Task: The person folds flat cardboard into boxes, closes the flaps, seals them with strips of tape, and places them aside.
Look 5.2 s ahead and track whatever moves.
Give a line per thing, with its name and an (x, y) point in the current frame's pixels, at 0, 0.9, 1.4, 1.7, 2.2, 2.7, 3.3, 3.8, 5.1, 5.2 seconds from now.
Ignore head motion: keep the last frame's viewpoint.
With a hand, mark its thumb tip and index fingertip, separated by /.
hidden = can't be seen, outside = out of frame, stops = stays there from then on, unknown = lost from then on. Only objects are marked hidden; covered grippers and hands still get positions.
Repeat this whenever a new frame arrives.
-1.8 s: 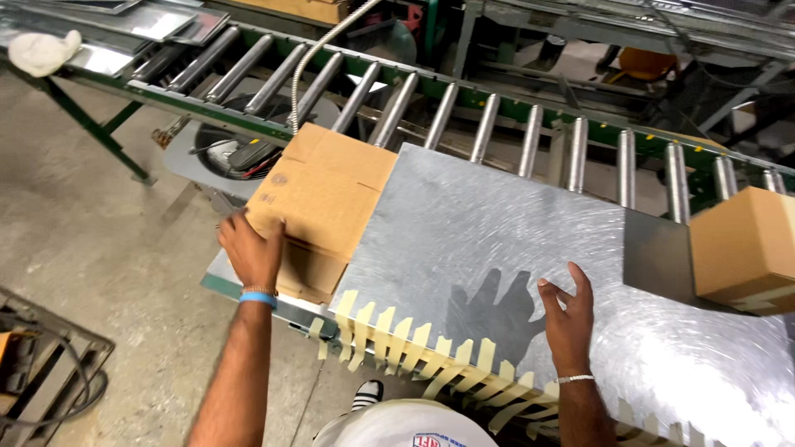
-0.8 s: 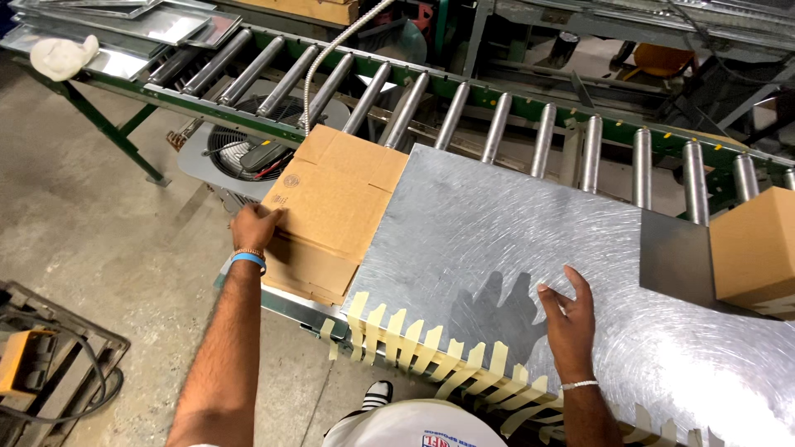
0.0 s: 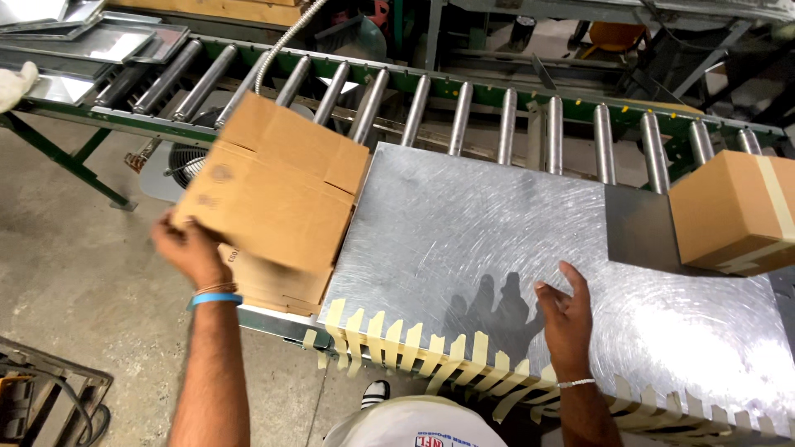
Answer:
brown cardboard box: (273, 184) (489, 269) (513, 251) (532, 240) (534, 225) (525, 222) (517, 222) (515, 233) stops
left hand: (193, 227)/(177, 211) (383, 209)/(395, 203) (404, 209)/(408, 195) (451, 213)/(445, 190) (490, 211)/(468, 164) (473, 204)/(500, 205) (473, 208)/(453, 161) (421, 223)/(438, 218) (328, 330)/(328, 330) (328, 331)/(328, 329)
right hand: (540, 287)/(559, 264) (558, 307)/(562, 287) (571, 298)/(596, 257) (631, 290)/(618, 245) (639, 246)/(630, 202) (595, 231)/(569, 198) (551, 227)/(615, 174) (552, 227)/(545, 208) (559, 229)/(541, 211) (558, 228)/(540, 211)

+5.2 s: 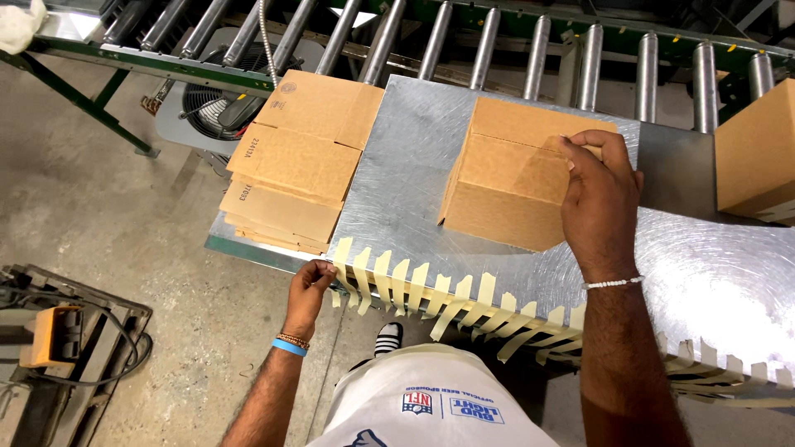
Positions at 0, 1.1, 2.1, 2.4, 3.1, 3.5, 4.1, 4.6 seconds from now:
strip of masking tape: (335, 292) (323, 281) (487, 109) (553, 144) (521, 136) (503, 129) (581, 119) (595, 124)
left hand: (336, 270)/(336, 268) (318, 283)/(312, 287) (501, 112)/(505, 99) (566, 150)/(568, 145) (492, 140)/(490, 135) (442, 117)/(440, 115) (539, 149)/(550, 137) (520, 145)/(539, 136)
right hand: (575, 163)/(557, 144) (594, 183)/(559, 144) (571, 163)/(562, 139) (585, 147)/(577, 140) (596, 142)/(583, 167) (602, 136)/(591, 154) (570, 144)/(607, 132) (562, 148)/(618, 124)

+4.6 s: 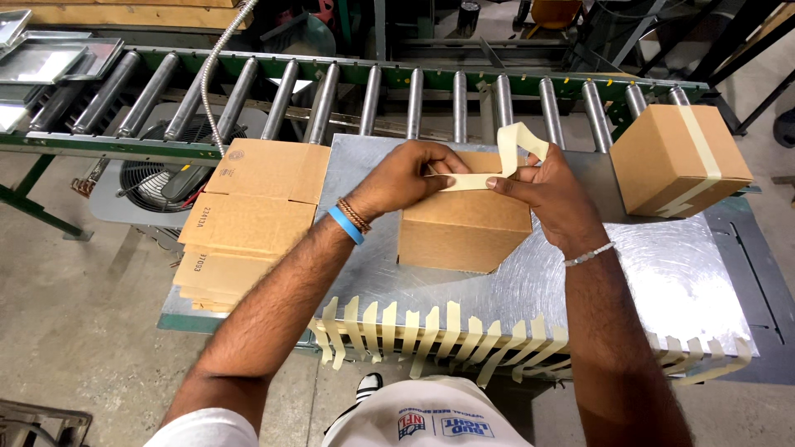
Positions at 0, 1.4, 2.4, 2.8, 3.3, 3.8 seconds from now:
strip of masking tape: (507, 159) (473, 166) (471, 161) (469, 157) stops
left hand: (453, 182)/(466, 173) (415, 173)/(416, 163) (411, 174)/(399, 162) (402, 170)/(399, 179) (387, 195)/(401, 172) (412, 193)/(404, 170)

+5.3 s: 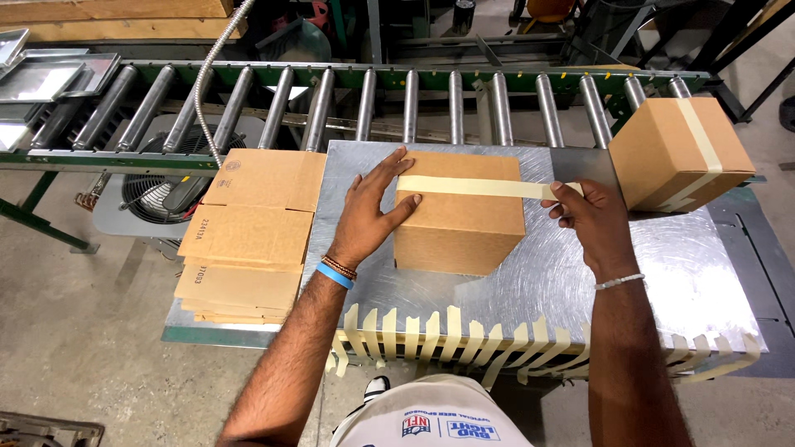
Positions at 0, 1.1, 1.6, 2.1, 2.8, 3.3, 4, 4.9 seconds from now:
strip of masking tape: (478, 187) (484, 185) (483, 186) (481, 189) (478, 190) (448, 185) (472, 187) (471, 186)
left hand: (418, 197)/(414, 161) (419, 198)/(417, 162) (420, 198)/(417, 162) (420, 198)/(417, 164) (434, 203)/(432, 164) (539, 235)/(510, 182) (442, 203)/(407, 169) (441, 205)/(408, 168)
right hand: (552, 184)/(551, 193) (566, 173)/(571, 185) (563, 177)/(564, 181) (557, 187)/(558, 192) (516, 208)/(512, 210) (517, 205)/(517, 211) (514, 202)/(514, 211) (544, 205)/(531, 179)

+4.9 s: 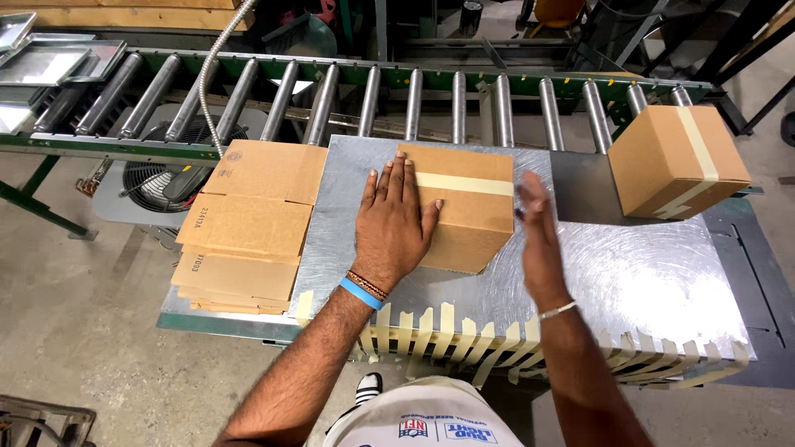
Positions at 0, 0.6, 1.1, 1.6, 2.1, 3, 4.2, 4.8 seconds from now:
brown cardboard box: (452, 207) (452, 209) (458, 205) (463, 181) (461, 192) (463, 196) (466, 202) (465, 211)
left hand: (440, 201)/(409, 164) (442, 204)/(399, 166) (378, 176)/(384, 197) (340, 182)/(399, 197) (417, 199)/(397, 171) (413, 188)/(406, 153) (435, 207)/(421, 173) (435, 211)/(426, 178)
right hand: (542, 204)/(530, 179) (509, 221)/(500, 210) (574, 208)/(529, 194) (579, 219)/(534, 203) (535, 222)/(521, 210) (521, 207)/(526, 176) (470, 203)/(529, 143) (470, 208)/(498, 200)

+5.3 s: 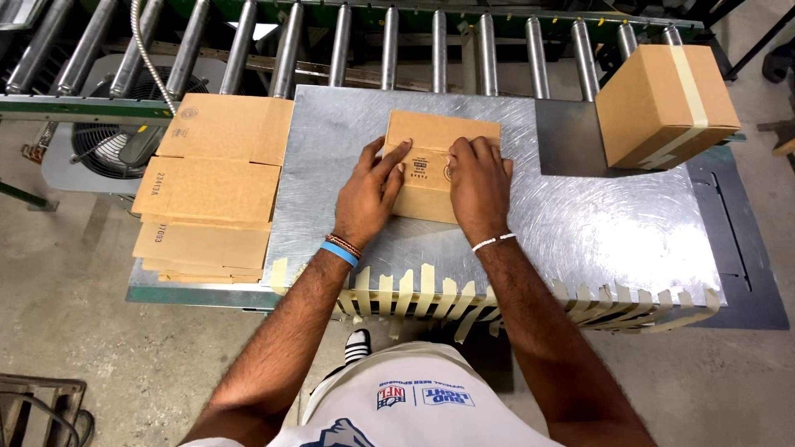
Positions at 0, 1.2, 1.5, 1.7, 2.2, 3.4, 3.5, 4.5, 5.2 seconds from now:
strip of masking tape: (278, 277) (278, 277) (278, 277) (278, 277) (278, 277) (278, 277) (278, 277) (286, 302) (250, 320)
left hand: (401, 169)/(409, 143) (274, 292)/(272, 286) (277, 294)/(278, 291) (283, 291)/(282, 289) (281, 292)/(280, 293) (311, 324)/(307, 322) (308, 326)/(305, 325) (298, 332)/(297, 333) (233, 346)/(224, 347)

